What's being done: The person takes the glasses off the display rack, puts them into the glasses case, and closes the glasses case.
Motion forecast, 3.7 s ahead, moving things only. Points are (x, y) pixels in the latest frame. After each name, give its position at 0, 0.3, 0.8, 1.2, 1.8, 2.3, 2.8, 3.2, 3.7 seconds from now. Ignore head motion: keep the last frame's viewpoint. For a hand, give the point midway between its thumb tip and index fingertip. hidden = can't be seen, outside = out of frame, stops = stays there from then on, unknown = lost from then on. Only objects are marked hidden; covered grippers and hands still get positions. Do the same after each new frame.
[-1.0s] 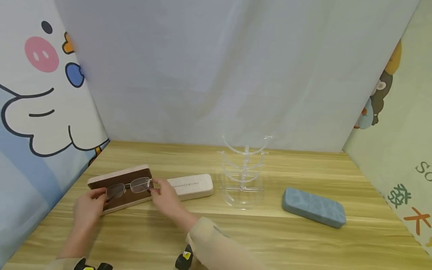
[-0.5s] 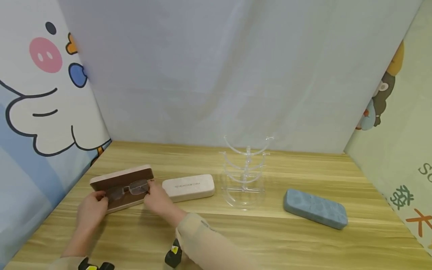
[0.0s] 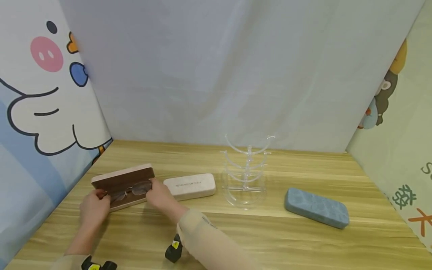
left hand: (109, 189) (105, 188) (103, 182) (103, 180) (95, 183) (95, 188) (101, 191) (113, 185) unknown

